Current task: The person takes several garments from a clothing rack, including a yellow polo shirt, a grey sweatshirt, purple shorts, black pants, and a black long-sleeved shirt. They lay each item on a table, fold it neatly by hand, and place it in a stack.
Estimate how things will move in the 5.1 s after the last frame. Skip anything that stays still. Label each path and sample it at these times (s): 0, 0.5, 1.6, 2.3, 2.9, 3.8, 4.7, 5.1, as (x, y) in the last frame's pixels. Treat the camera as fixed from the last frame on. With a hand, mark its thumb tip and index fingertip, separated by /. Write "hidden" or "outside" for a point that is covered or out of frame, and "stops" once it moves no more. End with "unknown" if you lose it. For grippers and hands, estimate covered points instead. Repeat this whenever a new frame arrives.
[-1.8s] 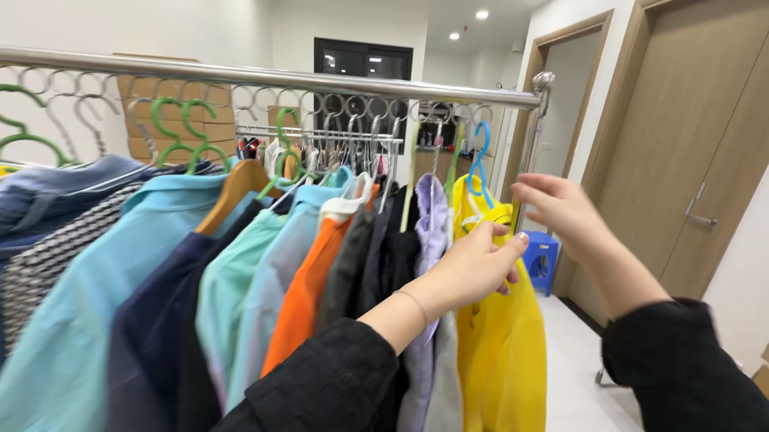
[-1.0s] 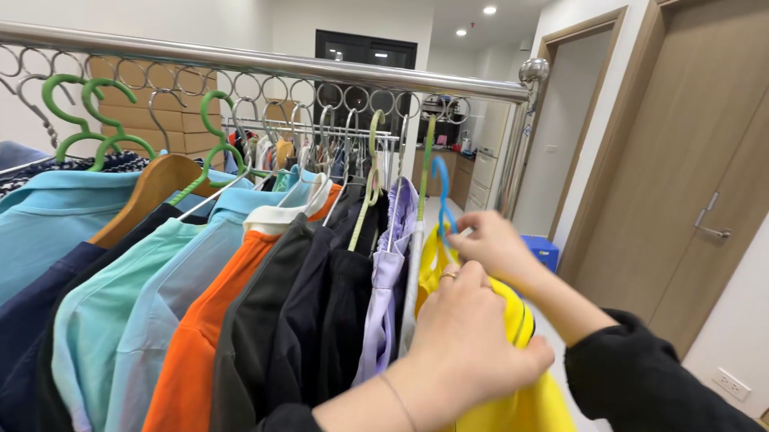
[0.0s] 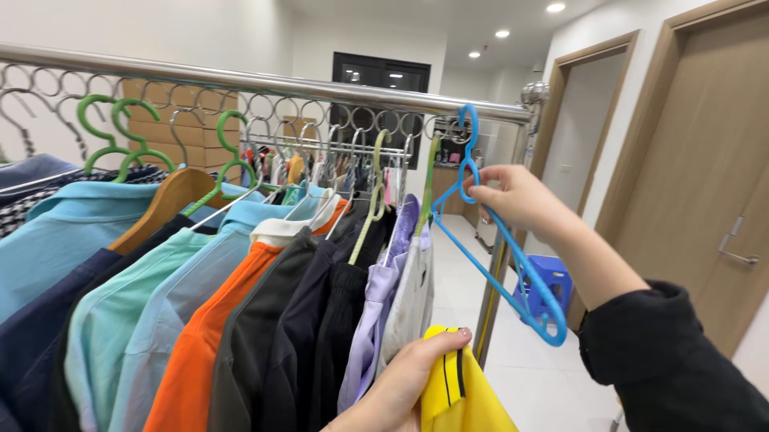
yellow polo shirt: (463, 394) outside outside outside outside hidden hidden hidden
blue plastic hanger: (495, 246) (482, 257) hidden hidden hidden hidden hidden hidden
left hand: (469, 331)/(468, 352) outside outside outside unknown
right hand: (470, 189)/(462, 194) (482, 225)/(487, 198) outside outside outside unknown

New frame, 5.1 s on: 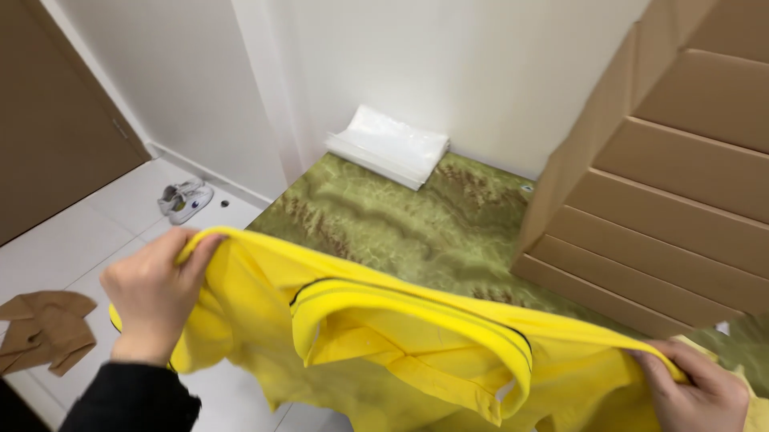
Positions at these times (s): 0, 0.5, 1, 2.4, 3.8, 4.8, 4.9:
yellow polo shirt: (402, 366) (396, 245) (384, 248) (371, 298) (367, 292) (384, 300) (384, 306)
left hand: (218, 230)/(199, 249) (331, 159)/(316, 159) (358, 191)/(346, 189) (242, 317)/(234, 313) (266, 246)/(256, 263) (339, 242)/(344, 226) (340, 246)/(346, 228)
right hand: (640, 340)/(643, 344) (537, 245)/(543, 245) (460, 237)/(475, 239) (425, 429)/outside (411, 319)/(437, 309) (507, 340)/(558, 368) (497, 340)/(541, 370)

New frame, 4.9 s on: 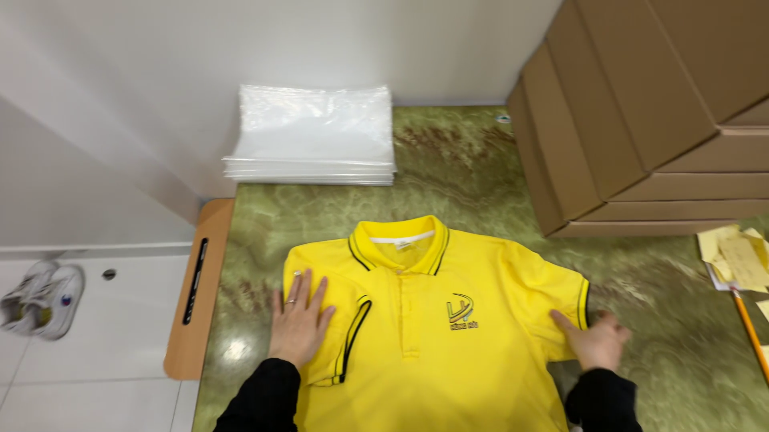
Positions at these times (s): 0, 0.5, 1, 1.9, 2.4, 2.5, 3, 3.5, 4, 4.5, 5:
yellow polo shirt: (427, 348) (428, 333) (406, 336) (394, 354) (399, 378) (396, 384) (390, 368) (389, 394) (388, 399) (383, 395) (386, 414)
left hand: (333, 308)/(325, 277) (329, 306)/(321, 275) (314, 272)/(294, 268) (313, 330)/(303, 292) (288, 410)/(290, 392) (302, 416)/(293, 406) (283, 348)/(284, 335) (304, 400)/(293, 350) outside/(282, 407) (291, 378)/(287, 350) (300, 431)/(285, 383)
right hand: (554, 314)/(602, 317) (530, 313)/(546, 321) (488, 263)/(511, 253) (504, 322)/(502, 280) (531, 405)/(523, 388) (515, 412)/(519, 401) (520, 326)/(514, 319) (511, 380)/(511, 332) (527, 415)/(522, 381) (509, 348)/(505, 326) (516, 395)/(493, 332)

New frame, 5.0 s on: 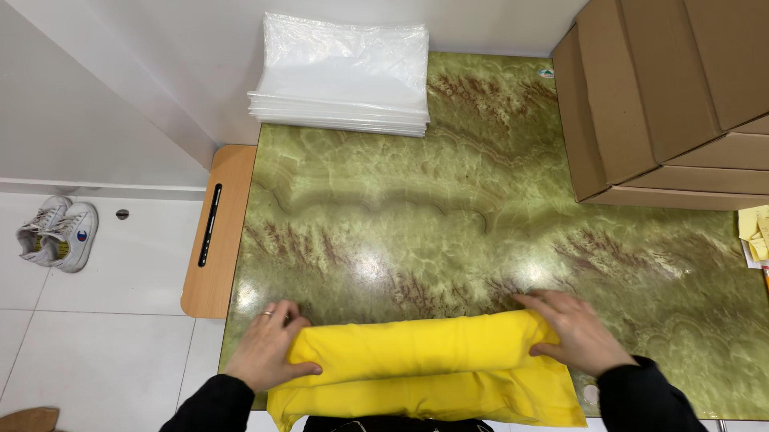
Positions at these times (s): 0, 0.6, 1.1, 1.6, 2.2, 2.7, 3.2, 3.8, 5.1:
yellow polo shirt: (423, 362) (423, 340) (423, 346) (510, 344) (535, 311) (523, 149) (560, 79) (545, 98) (545, 98)
left hand: (321, 373)/(305, 329) (320, 373)/(298, 362) (327, 364)/(317, 354) (566, 366)/(566, 347) (514, 373)/(529, 316) (503, 217)/(529, 160) (565, 154)/(566, 93) (702, 391)/(721, 387) unknown
right hand: (532, 356)/(515, 295) (542, 386)/(542, 360) (439, 348)/(434, 331) (487, 344)/(469, 336) (522, 331)/(514, 322) (526, 246)/(524, 237) (539, 262)/(535, 251) outside unknown

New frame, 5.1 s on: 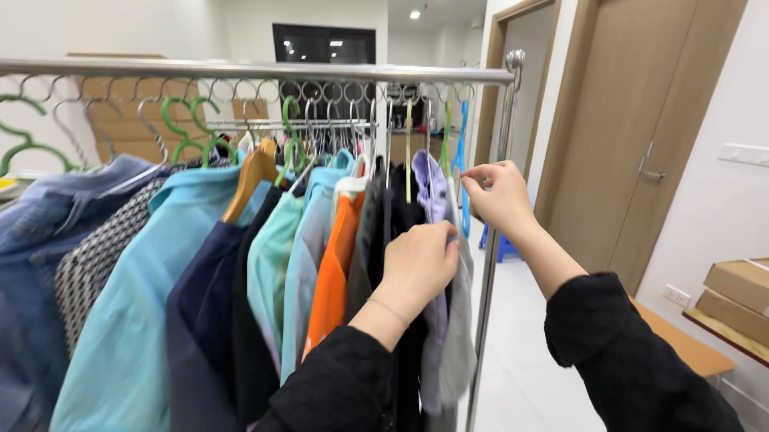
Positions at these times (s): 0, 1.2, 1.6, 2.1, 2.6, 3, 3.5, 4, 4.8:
grey T-shirt with black label: (458, 318) (478, 258) (484, 291) (462, 349) outside outside outside outside hidden
green plastic hanger: (446, 162) (490, 183) (495, 182) (462, 188) (452, 204) hidden hidden hidden hidden
left hand: (454, 243)/(451, 235) (527, 255)/(499, 268) (482, 266)/(465, 289) (470, 313)/(474, 323) (433, 393)/(439, 401) outside outside unknown
right hand: (466, 179)/(463, 174) (450, 167)/(464, 174) (455, 137)/(472, 147) (448, 158)/(458, 156) (447, 423)/(469, 413) outside outside outside outside

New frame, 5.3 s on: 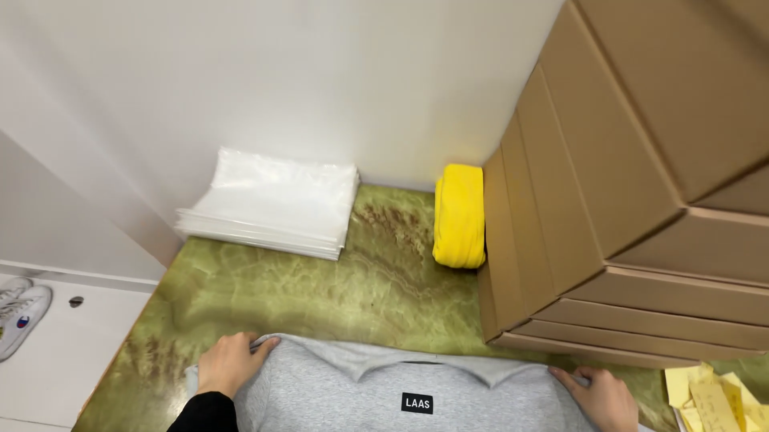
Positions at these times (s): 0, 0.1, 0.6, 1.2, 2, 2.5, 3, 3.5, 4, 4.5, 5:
grey T-shirt with black label: (415, 396) (415, 398) (411, 421) outside outside outside outside outside outside outside outside
left hand: (277, 339)/(257, 353) (280, 337)/(257, 362) (206, 412)/(190, 403) (196, 375)/(188, 384) (325, 407)/(320, 363) (304, 350)/(290, 342) (246, 416)/(275, 393) outside/(274, 420) outside/(289, 411) outside outside
right hand: (550, 370)/(567, 386) (551, 369)/(573, 398) (595, 420)/(620, 402) outside outside (526, 387)/(547, 386) outside outside/(513, 429) outside outside outside

